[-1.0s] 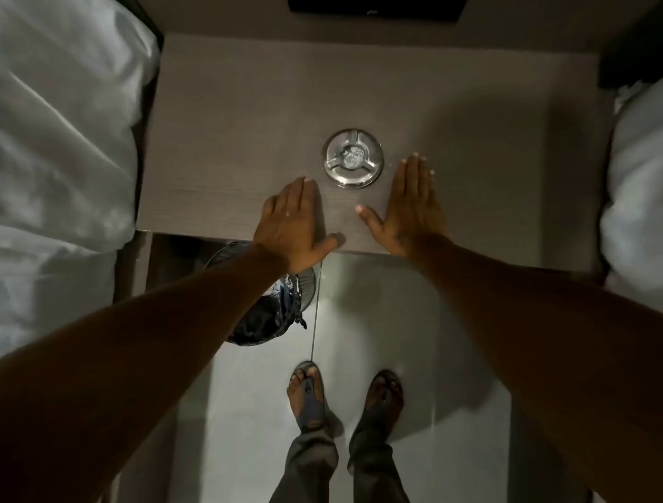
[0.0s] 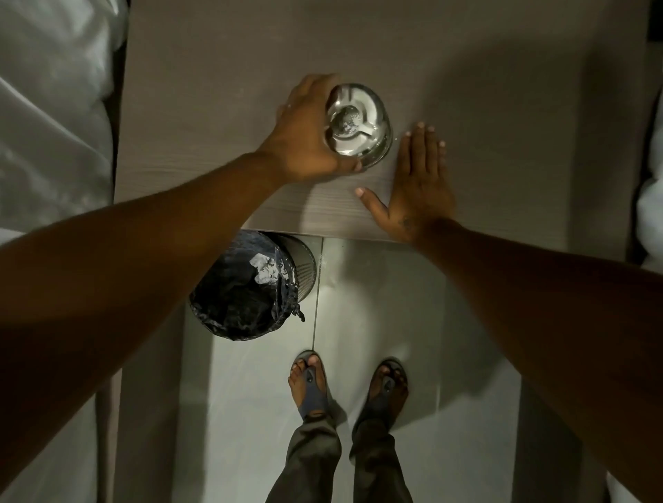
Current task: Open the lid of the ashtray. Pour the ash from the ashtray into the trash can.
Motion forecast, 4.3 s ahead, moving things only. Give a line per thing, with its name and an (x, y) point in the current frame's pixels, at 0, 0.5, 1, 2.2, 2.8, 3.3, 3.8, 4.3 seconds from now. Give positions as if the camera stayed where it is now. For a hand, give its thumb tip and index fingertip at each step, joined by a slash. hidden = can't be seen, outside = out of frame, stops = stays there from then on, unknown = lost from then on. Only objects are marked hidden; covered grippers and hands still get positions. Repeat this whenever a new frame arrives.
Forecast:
steel ashtray lid with center hole: (349, 122) (283, 127) stops
round steel ashtray bowl: (359, 135) (359, 135) (357, 133) (261, 268) (260, 266) (254, 264) (255, 261) (240, 266)
left hand: (362, 170)/(336, 89) (304, 167)/(276, 101) (349, 172)/(352, 162) (235, 268)/(234, 270) (234, 265)/(233, 267) (227, 261)/(225, 264) (229, 256)/(227, 260) (215, 255)/(226, 249)

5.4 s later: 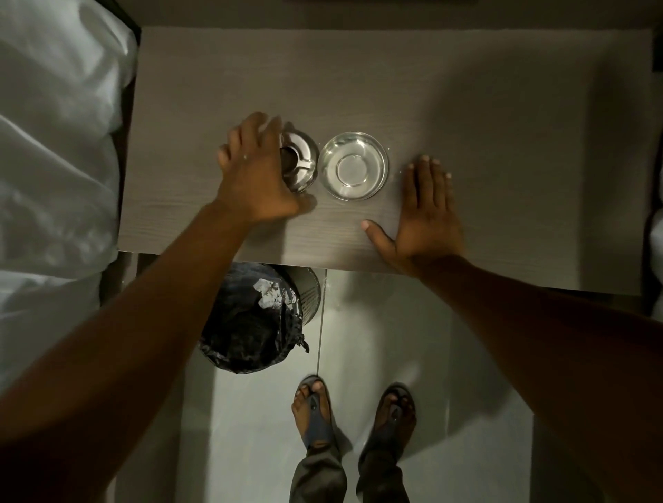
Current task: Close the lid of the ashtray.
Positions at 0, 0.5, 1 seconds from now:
steel ashtray lid with center hole: (286, 160) (287, 144) (349, 172)
left hand: (312, 202)/(280, 125) (334, 188)/(291, 105) (371, 223)/(335, 116)
right hand: (368, 216)/(419, 167) (374, 217)/(425, 168) (358, 234)/(410, 181)

